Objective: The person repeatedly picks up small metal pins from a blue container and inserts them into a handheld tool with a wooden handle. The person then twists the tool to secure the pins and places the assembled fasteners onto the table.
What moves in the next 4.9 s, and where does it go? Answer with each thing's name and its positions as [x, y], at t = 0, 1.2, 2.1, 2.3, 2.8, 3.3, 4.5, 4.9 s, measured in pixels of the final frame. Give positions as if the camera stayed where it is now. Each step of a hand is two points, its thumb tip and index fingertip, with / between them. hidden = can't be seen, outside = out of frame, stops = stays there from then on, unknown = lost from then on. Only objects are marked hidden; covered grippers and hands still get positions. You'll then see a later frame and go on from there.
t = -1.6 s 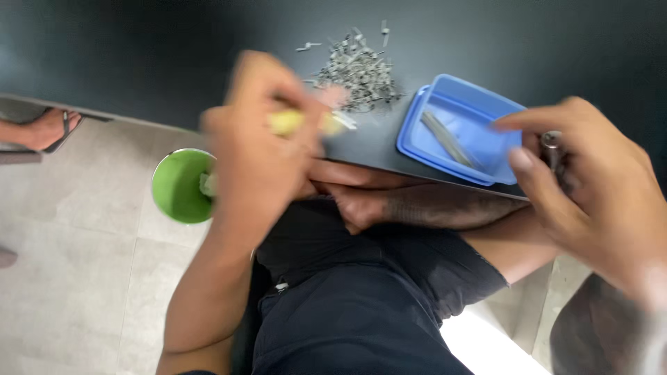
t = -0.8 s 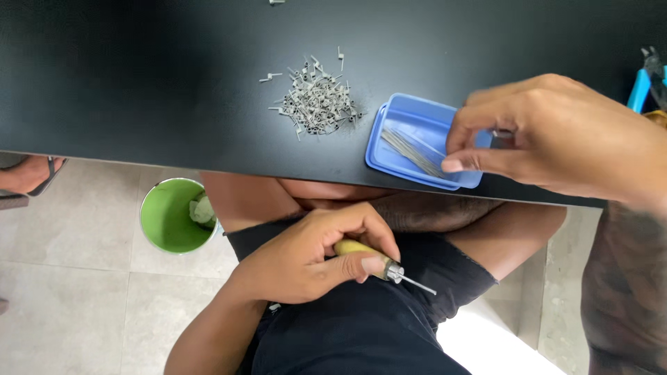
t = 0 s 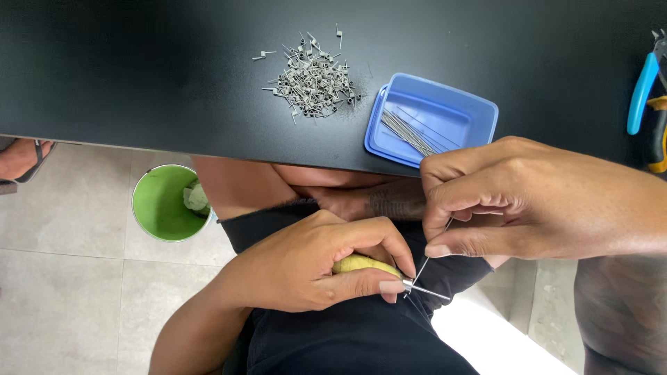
yellow-handled coiling tool: [384, 274] [370, 225] [383, 215] [385, 214] [392, 209] [396, 210] [353, 226] [381, 248]
metal winding cylinder: hidden [432, 224] [442, 212] [440, 210] [445, 206] [450, 206] hidden [514, 158]
thin metal wire pin: [425, 262] [392, 246] [405, 191] [409, 236] [416, 223] [420, 217] hidden hidden
left hand: [400, 285]/[404, 275] [378, 237]/[395, 211] [388, 221]/[393, 200] [389, 206]/[410, 195] [391, 207]/[403, 200] [399, 209]/[407, 202] [358, 217]/[344, 205] [387, 260]/[399, 245]
right hand: [433, 256]/[439, 255] [440, 242]/[462, 213] [451, 228]/[453, 208] [434, 228]/[453, 189] [449, 212]/[468, 201] [433, 220]/[451, 198] [429, 149]/[438, 142] [462, 203]/[460, 202]

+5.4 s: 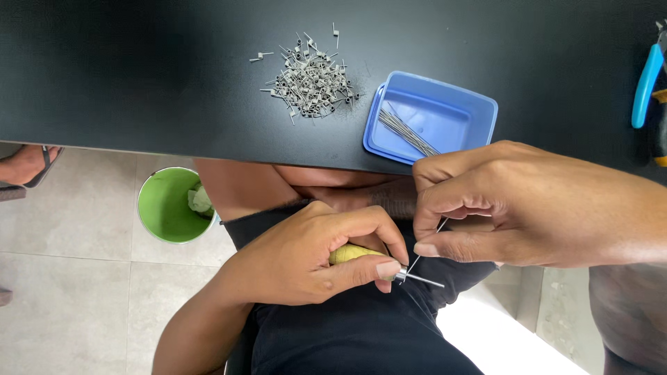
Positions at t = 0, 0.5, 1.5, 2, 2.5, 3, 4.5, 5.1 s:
yellow-handled coiling tool: [377, 261] [392, 262] [371, 219] [380, 210] [389, 212] [391, 207] [263, 144] [381, 254]
metal winding cylinder: [488, 161] [465, 169] [434, 212] [440, 205] [439, 206] [440, 200] hidden [506, 117]
thin metal wire pin: [423, 250] [420, 213] [397, 244] [409, 207] [412, 233] [413, 218] hidden hidden
left hand: [394, 266]/[399, 262] [396, 262]/[416, 262] [383, 223]/[394, 201] [384, 211]/[388, 195] [387, 199]/[414, 198] [383, 199]/[414, 187] [265, 105]/[232, 130] [385, 256]/[395, 247]
right hand: [429, 249]/[433, 261] [443, 250]/[395, 172] [453, 230]/[466, 201] [456, 219]/[455, 195] [463, 205]/[464, 217] [438, 231]/[441, 172] [432, 140]/[446, 128] [455, 155]/[460, 152]

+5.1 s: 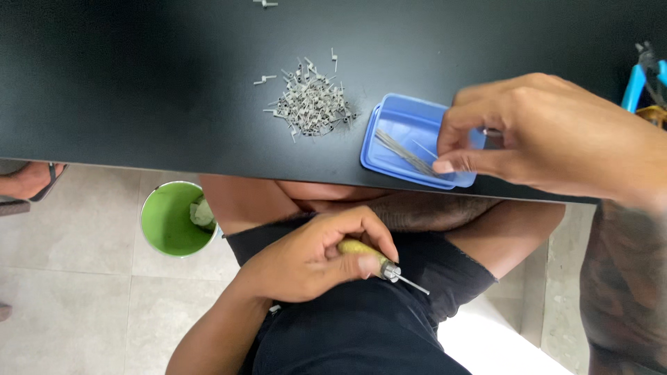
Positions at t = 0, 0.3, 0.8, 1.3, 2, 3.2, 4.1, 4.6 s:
yellow-handled coiling tool: [377, 262] [379, 269] [380, 281] [381, 262] [366, 241] [381, 236] [380, 232] [382, 230]
metal winding cylinder: [492, 133] [489, 142] [483, 159] [476, 178] [440, 238] [438, 229] stops
thin metal wire pin: hidden [427, 265] [419, 271] [403, 215] [386, 199] [414, 249] [409, 217] [411, 228]
left hand: [380, 264]/[390, 256] [389, 267]/[402, 265] [392, 284]/[399, 278] [383, 263]/[403, 259] [378, 249]/[393, 234] [385, 239]/[399, 220] [387, 231]/[388, 221] [394, 232]/[390, 223]
right hand: [446, 169]/[451, 166] [443, 265]/[455, 265] [424, 267]/[430, 274] [456, 215]/[449, 164] [432, 250]/[463, 237] [439, 240]/[460, 225] [449, 246]/[452, 221] [429, 242]/[439, 228]

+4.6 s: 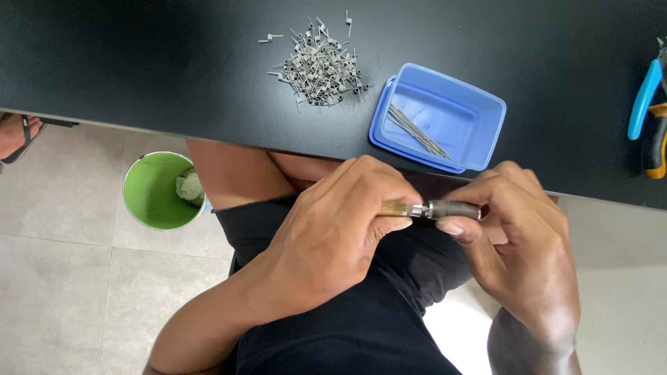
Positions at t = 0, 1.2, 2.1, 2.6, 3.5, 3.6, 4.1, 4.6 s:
yellow-handled coiling tool: [397, 209] [375, 230] [397, 271] [374, 206] [394, 205] [401, 206] stops
metal winding cylinder: [455, 210] hidden hidden [482, 220] [445, 205] [443, 207] [453, 201] [456, 203]
thin metal wire pin: hidden hidden [438, 258] [398, 164] [420, 206] [417, 207] [427, 226] [425, 184]
left hand: [409, 212]/[407, 202] [378, 216]/[381, 216] [412, 281]/[419, 275] [386, 214]/[405, 207] [402, 207]/[412, 195] [391, 200]/[410, 197] [403, 200]/[425, 184] [407, 204]/[417, 189]
right hand: [445, 225]/[452, 212] [453, 142]/[476, 145] [442, 257]/[442, 250] [465, 240]/[456, 202] [469, 204]/[461, 217] [443, 229]/[455, 182] [456, 206]/[474, 201] [473, 215]/[461, 199]

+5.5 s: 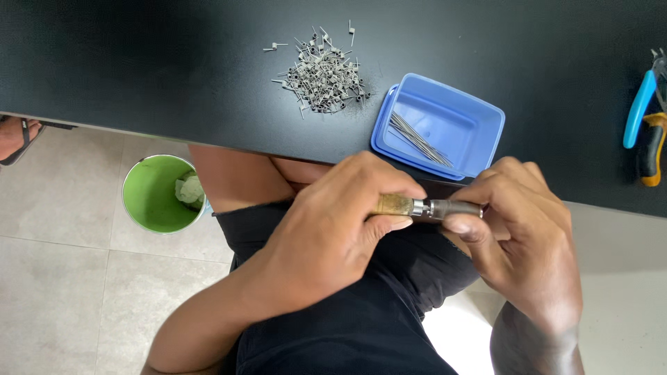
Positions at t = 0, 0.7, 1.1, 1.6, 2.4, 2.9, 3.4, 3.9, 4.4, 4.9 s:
yellow-handled coiling tool: [399, 205] [252, 108] [351, 221] [393, 256] [407, 305] [377, 218] [383, 222] [397, 225] [402, 218] [403, 215]
metal winding cylinder: [456, 209] hidden hidden hidden [480, 208] [505, 211] [461, 223] [450, 222] [450, 218] [455, 214]
thin metal wire pin: hidden hidden hidden [439, 258] [439, 288] [399, 178] [409, 182] [426, 223] [422, 248] [426, 237]
left hand: [409, 213]/[412, 196] [257, 66]/[217, 93] [359, 209]/[349, 202] [405, 250]/[416, 252] [412, 307]/[436, 311] [385, 225]/[401, 216] [397, 230]/[413, 215] [411, 228]/[418, 213] [402, 210]/[426, 202] [404, 212]/[427, 197]
right hand: [449, 219]/[453, 216] [440, 141]/[449, 132] [440, 146]/[456, 144] [466, 250]/[458, 244] [455, 274]/[434, 273] [490, 212]/[492, 210] [451, 247]/[480, 225] [477, 226]/[468, 233] [449, 240]/[452, 200] [459, 216]/[480, 215]

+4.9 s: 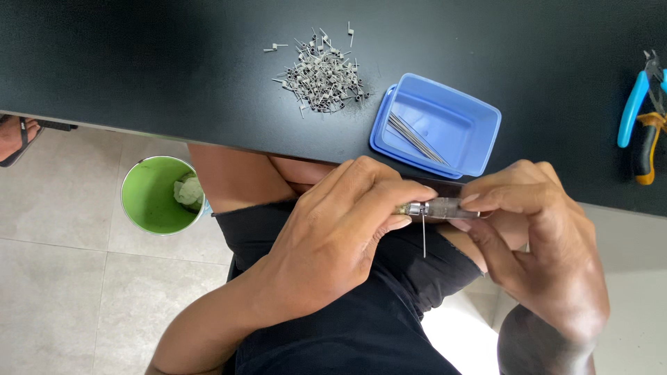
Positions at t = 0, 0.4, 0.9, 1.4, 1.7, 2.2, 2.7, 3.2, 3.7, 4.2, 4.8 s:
yellow-handled coiling tool: [401, 208] [402, 208] [403, 206] [358, 176] [259, 115] [369, 243] [388, 255] [389, 260] [389, 236] [376, 215] [393, 209]
metal winding cylinder: [452, 208] [453, 207] [458, 208] [458, 191] hidden hidden hidden hidden [487, 164] [465, 215] [440, 208]
thin metal wire pin: [424, 231] [424, 223] [429, 214] [384, 180] hidden hidden hidden hidden hidden hidden hidden
thin metal wire pin: hidden hidden hidden hidden hidden hidden [431, 262] [426, 254] [415, 190] [400, 169] [418, 208]
left hand: [402, 206]/[425, 191] [401, 202]/[428, 188] [410, 205]/[424, 198] [372, 154]/[338, 155] [270, 79]/[226, 101] [373, 230]/[372, 232] [401, 256]/[407, 256] [404, 263]/[407, 261] [399, 239]/[418, 236] [391, 222]/[406, 213] [403, 211]/[409, 201]
right hand: [456, 211]/[477, 209] [461, 213]/[476, 207] [436, 218]/[459, 198] [456, 218]/[483, 201] [451, 138]/[447, 134] [446, 141]/[456, 146] [443, 246]/[444, 253] [426, 256]/[432, 258] [463, 210]/[459, 144] [457, 232]/[493, 213] [464, 203]/[461, 217]

